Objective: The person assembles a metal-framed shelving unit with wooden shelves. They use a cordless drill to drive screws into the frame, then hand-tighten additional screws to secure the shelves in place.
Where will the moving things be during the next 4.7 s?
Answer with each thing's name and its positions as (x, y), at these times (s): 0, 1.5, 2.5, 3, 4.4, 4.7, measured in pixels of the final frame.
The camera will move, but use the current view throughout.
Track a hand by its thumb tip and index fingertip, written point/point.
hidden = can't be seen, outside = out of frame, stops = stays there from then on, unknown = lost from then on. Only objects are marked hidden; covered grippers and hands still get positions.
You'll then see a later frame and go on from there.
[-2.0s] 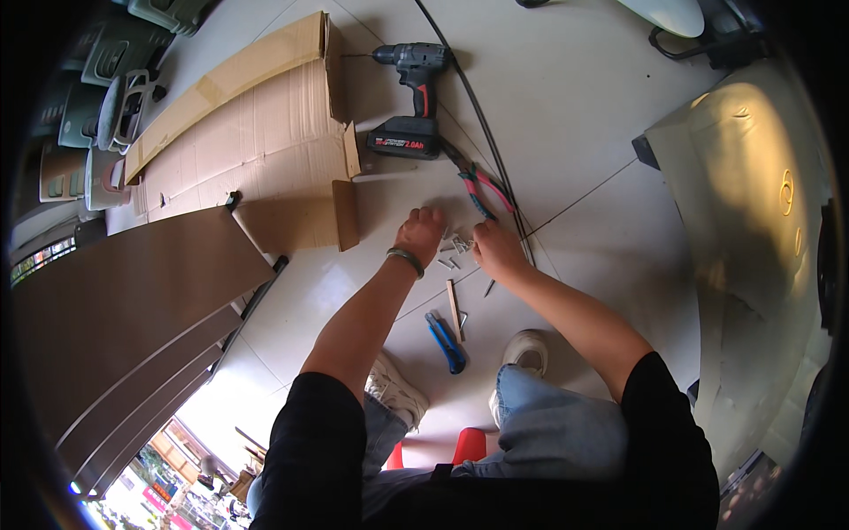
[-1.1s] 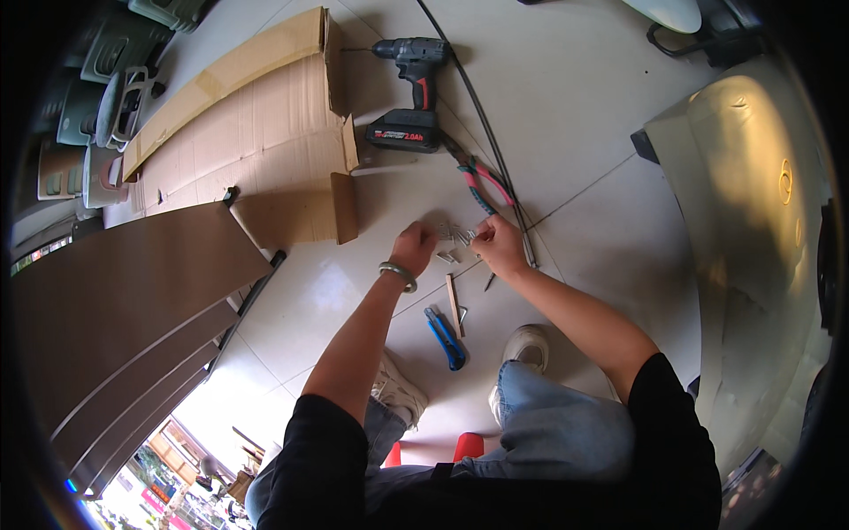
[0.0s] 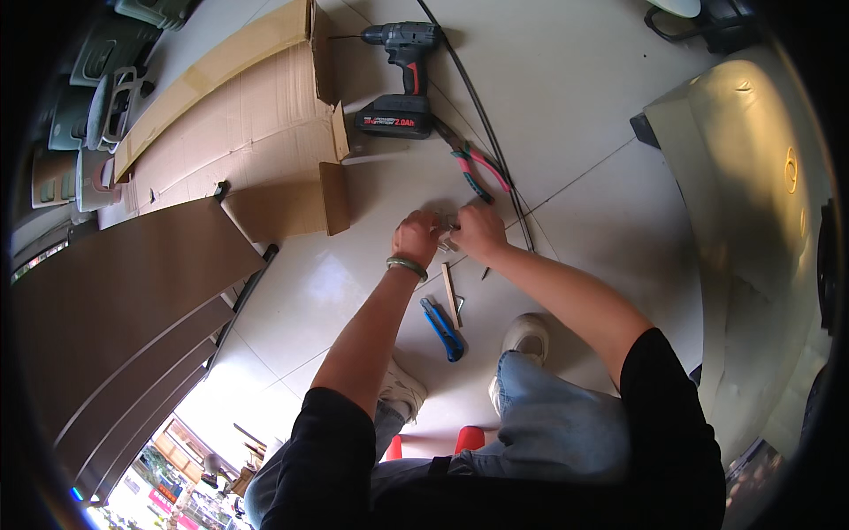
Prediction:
cordless drill: (411, 61) (411, 61) (411, 61) (431, 58) hidden hidden
handful of silver screws: (443, 232) (438, 230) (320, 395) hidden hidden hidden
left hand: (440, 230)/(434, 223) (442, 232)/(435, 228) (321, 340)/(329, 383) (360, 394)/(389, 412) unknown
right hand: (454, 232)/(463, 228) (495, 210)/(502, 209) (459, 137)/(466, 129) (421, 75)/(426, 69) unknown

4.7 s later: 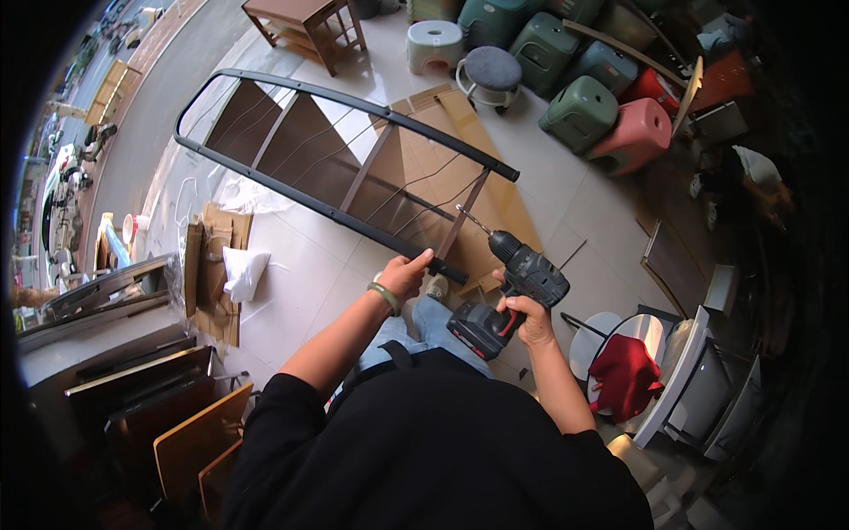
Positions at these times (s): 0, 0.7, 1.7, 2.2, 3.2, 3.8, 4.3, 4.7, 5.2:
cordless drill: (523, 286) (513, 295) (533, 335) (529, 347) (527, 349) (526, 348) (534, 345) (525, 324) (509, 306)
left hand: (429, 249)/(420, 266) (424, 255)/(428, 257) (419, 284)/(436, 283) (416, 273)/(434, 275) (418, 273)/(434, 273) (418, 273)/(435, 271) (449, 282)/(462, 285) stops
right hand: (513, 302)/(508, 270) (502, 311)/(500, 283) (519, 353)/(527, 329) (518, 363)/(521, 338) (516, 364)/(520, 340) (515, 363)/(521, 336) (527, 363)/(532, 330) (529, 345)/(526, 315) (521, 323)/(514, 299)

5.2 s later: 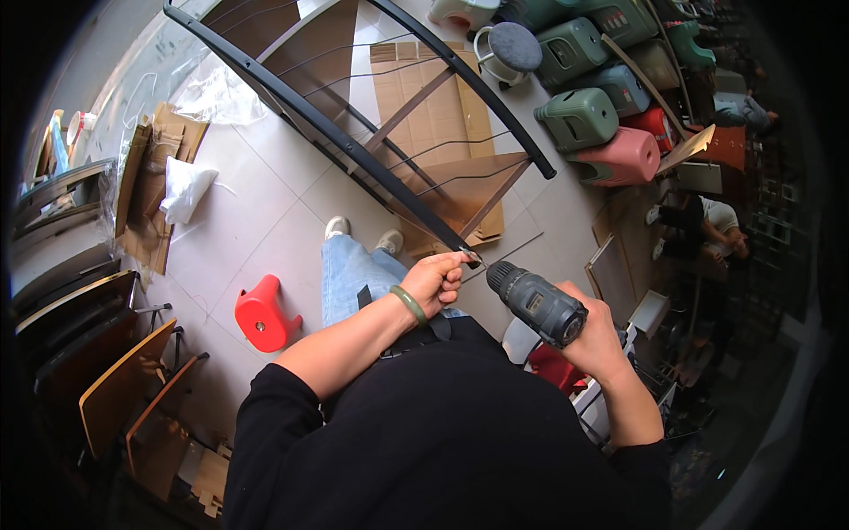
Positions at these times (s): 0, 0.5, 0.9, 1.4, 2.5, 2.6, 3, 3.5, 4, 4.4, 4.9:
cordless drill: (540, 306) (538, 301) (539, 293) (541, 293) (535, 289) (534, 286) (531, 283) (526, 285) (522, 293) (602, 273) (600, 286)
handful of silver screws: hidden hidden hidden hidden hidden hidden hidden hidden hidden (405, 259) (483, 186)
left hand: (458, 255)/(473, 258) (445, 241)/(456, 252) (448, 241)/(455, 250) (448, 243)/(456, 250) (448, 240)/(457, 248) (448, 240)/(457, 248) (447, 241)/(456, 249) (444, 241)/(453, 248) (443, 240)/(449, 249) (415, 231)/(428, 230) (503, 163)/(514, 167)
right hand: (549, 325)/(548, 301) (550, 318)/(549, 294) (550, 310)/(553, 288) (549, 313)/(557, 295) (549, 306)/(559, 289) (548, 305)/(559, 288) (545, 300)/(552, 281) (542, 300)/(543, 278) (546, 301)/(542, 279) (592, 302)/(599, 276) (583, 310)/(603, 290)

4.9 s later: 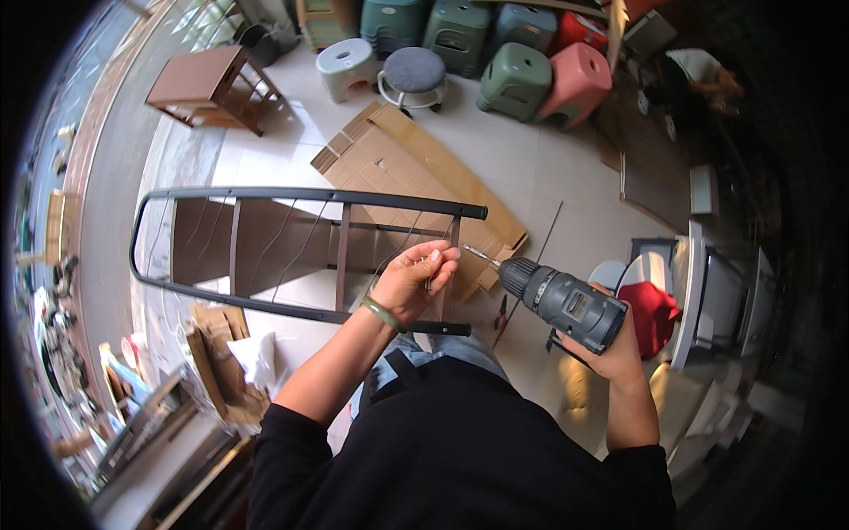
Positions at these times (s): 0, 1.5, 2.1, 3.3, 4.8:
cordless drill: (568, 306) (550, 287) (551, 290) (541, 271) (515, 216)
handful of silver screws: (428, 281) (438, 241) hidden hidden hidden
silver screw: hidden hidden (441, 209) (459, 231) (453, 204)
left hand: (431, 251)/(444, 243) (440, 218)/(451, 222) (449, 209)/(448, 208) (451, 227)/(457, 219) (448, 231)/(456, 216)
right hand: (560, 337)/(572, 309) (541, 313)/(550, 281) (541, 310)/(549, 284) (536, 295)/(546, 273) (534, 228)/(530, 209)

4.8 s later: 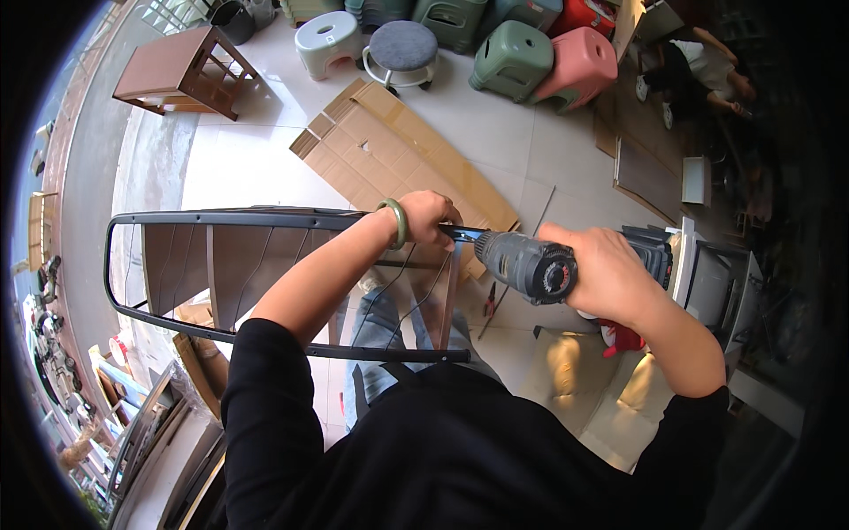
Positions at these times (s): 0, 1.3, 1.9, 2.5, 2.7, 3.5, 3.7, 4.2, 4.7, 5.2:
cordless drill: (533, 265) (530, 256) (526, 255) (521, 288) (505, 311) (375, 307) (372, 305) (358, 305) (365, 302) (416, 327)
handful of silver screws: hidden hidden hidden (266, 296) (299, 288) hidden hidden hidden hidden hidden
left hand: (447, 248)/(455, 230) (448, 246)/(450, 228) (451, 243)/(452, 225) (250, 266)/(266, 263) (290, 259)/(307, 253) (284, 201)/(296, 208) (326, 179)/(326, 186) (346, 202)/(347, 202) (351, 207)/(353, 202) (336, 180)/(339, 186)
right hand: (554, 280)/(551, 258) (544, 274)/(541, 251) (545, 273)/(539, 251) (538, 322)/(540, 288) (515, 347)/(509, 314) (390, 329)/(390, 300) (387, 330)/(387, 298) (373, 325)/(377, 299) (380, 321)/(385, 295) (407, 353)/(424, 327)

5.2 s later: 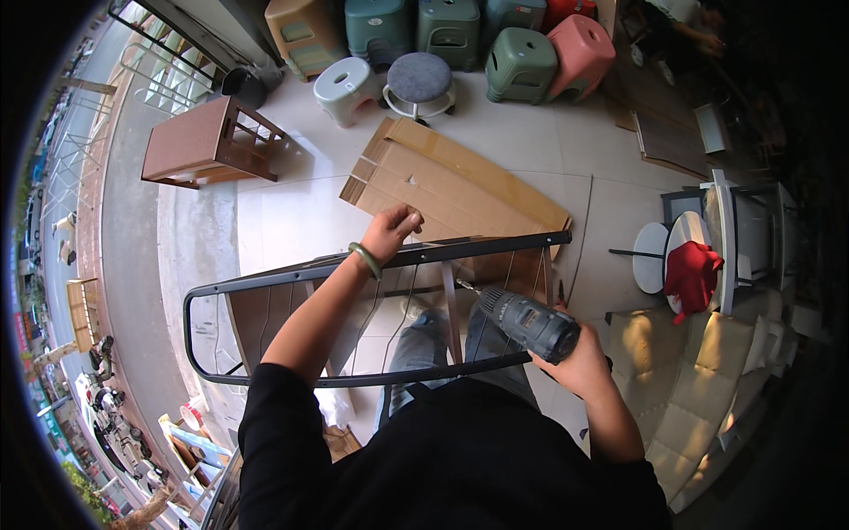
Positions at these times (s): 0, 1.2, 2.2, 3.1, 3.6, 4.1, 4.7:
cordless drill: (533, 326) (332, 471) (348, 478) (379, 467) stops
silver screw: hidden hidden (464, 257) (443, 242) (435, 246) (429, 258) (429, 263)
left hand: (420, 216)/(423, 221) (454, 222)/(461, 233) (456, 312)/(446, 306) (447, 311)/(419, 271) stops
right hand: (530, 351)/(540, 325) (369, 482)/(345, 454) (465, 251)/(469, 251) (440, 224)/(449, 234) (435, 234)/(442, 238) (437, 259)/(439, 255) (439, 260)/(443, 259)

